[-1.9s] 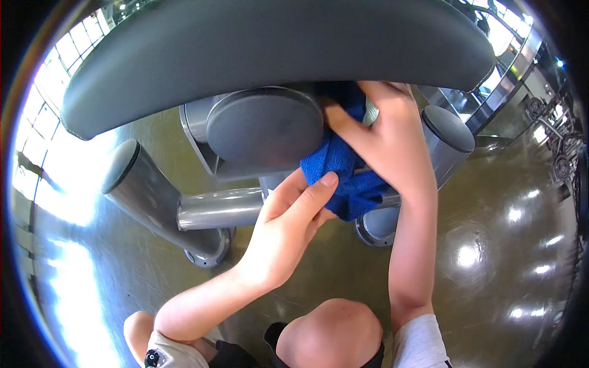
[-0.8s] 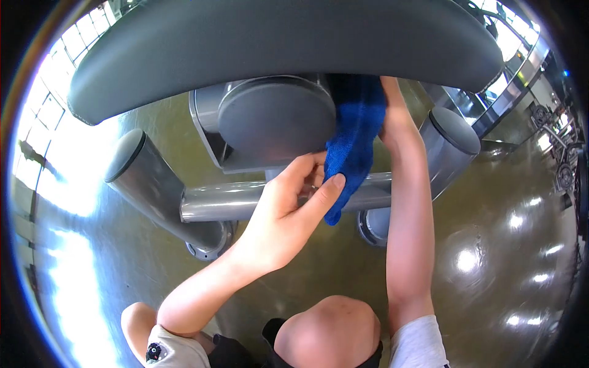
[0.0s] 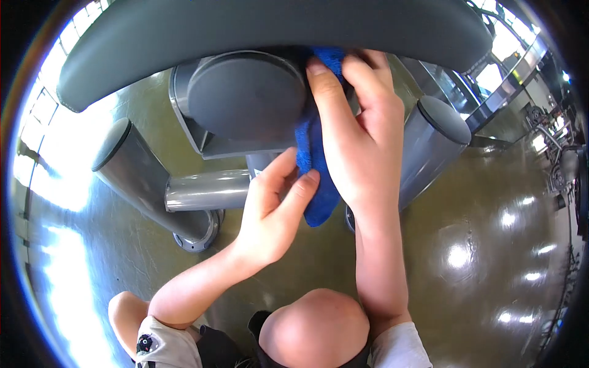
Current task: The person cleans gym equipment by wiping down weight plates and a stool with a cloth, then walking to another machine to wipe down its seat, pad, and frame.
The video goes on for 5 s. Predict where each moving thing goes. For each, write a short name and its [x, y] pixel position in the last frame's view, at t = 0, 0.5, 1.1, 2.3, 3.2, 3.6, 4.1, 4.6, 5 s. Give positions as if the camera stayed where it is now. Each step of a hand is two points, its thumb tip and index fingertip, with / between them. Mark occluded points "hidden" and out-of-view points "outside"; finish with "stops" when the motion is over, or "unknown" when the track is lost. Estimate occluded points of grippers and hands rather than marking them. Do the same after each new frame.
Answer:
blue microfiber cloth: [315, 147] [380, 137] [333, 137] [299, 196] [303, 209] [346, 165] [244, 276] [186, 188] [236, 165]
left hand: [316, 169]/[319, 174] [337, 204]/[334, 193] [323, 199]/[322, 197] [308, 249]/[310, 238] [255, 279]/[250, 267] [264, 257]/[257, 244] [230, 287]/[226, 261] [188, 194]/[174, 175] [229, 188]/[228, 159]
right hand: [315, 68]/[317, 57] [418, 120]/[400, 107] [352, 109]/[359, 84] [312, 188]/[311, 190] [311, 185]/[302, 163] [360, 172]/[356, 150] [227, 233]/[215, 223] [200, 189]/[181, 164] [196, 214]/[202, 214]

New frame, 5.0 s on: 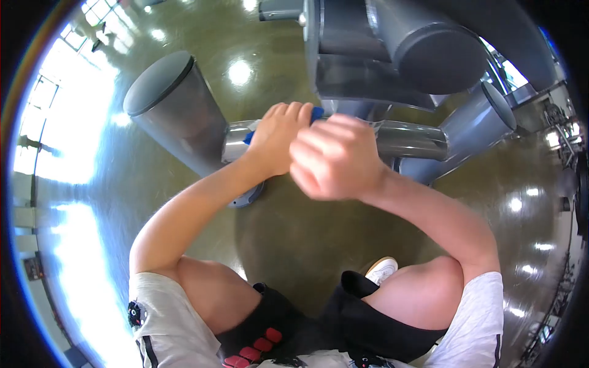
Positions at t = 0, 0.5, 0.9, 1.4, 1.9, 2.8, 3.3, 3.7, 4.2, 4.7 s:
blue microfiber cloth: [316, 114] [321, 115] [324, 145] [315, 123] [294, 130] [310, 114] [275, 155] [282, 148] [278, 150] [305, 148]
left hand: [305, 138]/[307, 107] [324, 168]/[332, 131] [336, 135]/[320, 105] [306, 120]/[307, 114] [270, 141]/[279, 114] [266, 116]/[269, 94] [259, 123]/[260, 113] [280, 162]/[275, 117] [281, 163]/[279, 133] [299, 155]/[297, 119]
right hand: [303, 162]/[312, 161] [305, 254]/[312, 248] [307, 257]/[315, 253] [317, 229]/[323, 226] [307, 173]/[317, 168] [338, 142]/[328, 140] [307, 209]/[288, 217] [307, 206]/[299, 204] [298, 203]/[276, 181] [314, 181]/[311, 168]

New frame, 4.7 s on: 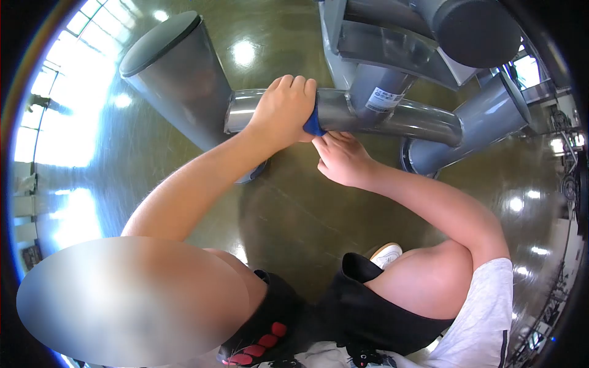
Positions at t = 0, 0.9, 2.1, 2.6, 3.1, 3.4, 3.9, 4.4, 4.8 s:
blue microfiber cloth: [313, 121] [357, 144] [407, 141] [428, 158] [428, 119] [410, 143] [388, 125] [433, 148] [461, 137]
left hand: [307, 129]/[306, 89] [362, 134]/[342, 95] [389, 129]/[403, 124] [401, 187]/[392, 170] [399, 171]/[427, 147] [426, 122]/[431, 100] [430, 91]/[403, 97] [440, 130]/[431, 103] [478, 105]/[461, 97]
right hand: [321, 158]/[319, 144] [358, 183]/[362, 168] [368, 196]/[361, 181] [431, 162]/[424, 161] [445, 117]/[446, 110] [391, 158]/[386, 154] [399, 144]/[402, 120] [421, 156]/[424, 137] [449, 159]/[468, 143]

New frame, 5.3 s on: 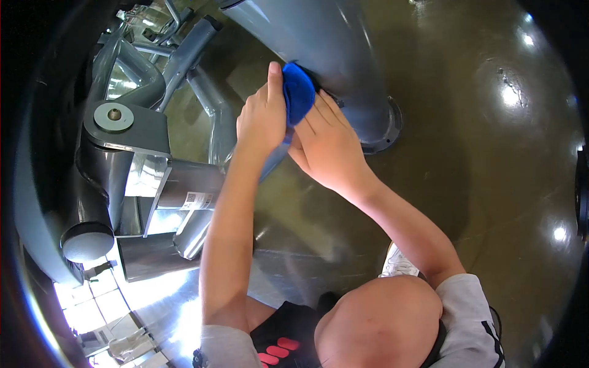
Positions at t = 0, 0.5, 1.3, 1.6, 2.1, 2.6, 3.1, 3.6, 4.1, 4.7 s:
blue microfiber cloth: [297, 92] [323, 128] [363, 126] [370, 136] [368, 133] [365, 81] [360, 100] outside outside outside
left hand: [277, 73]/[279, 84] [320, 145]/[296, 105] [325, 149]/[345, 133] [322, 150]/[330, 140] [324, 153]/[325, 146] [340, 152]/[337, 139] [343, 152]/[344, 137] [251, 74]/[228, 38] [196, 17]/[227, 30] outside
right hand: [293, 142]/[293, 112] [344, 155]/[349, 127] [373, 129]/[391, 96] [382, 140]/[393, 115] [375, 131]/[393, 102] [359, 99]/[381, 42] [371, 103]/[386, 71] outside outside outside

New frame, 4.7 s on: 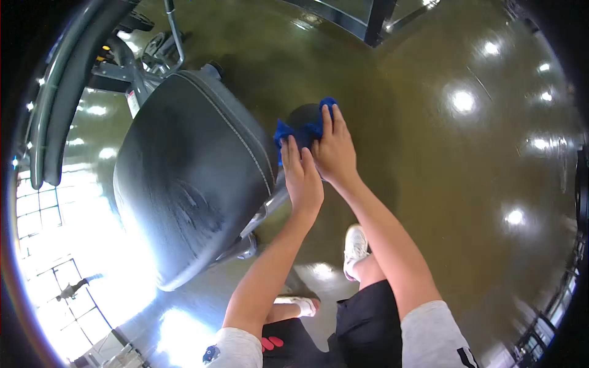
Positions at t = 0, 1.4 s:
left hand: [306, 150]/[290, 139] [338, 121]/[274, 133]

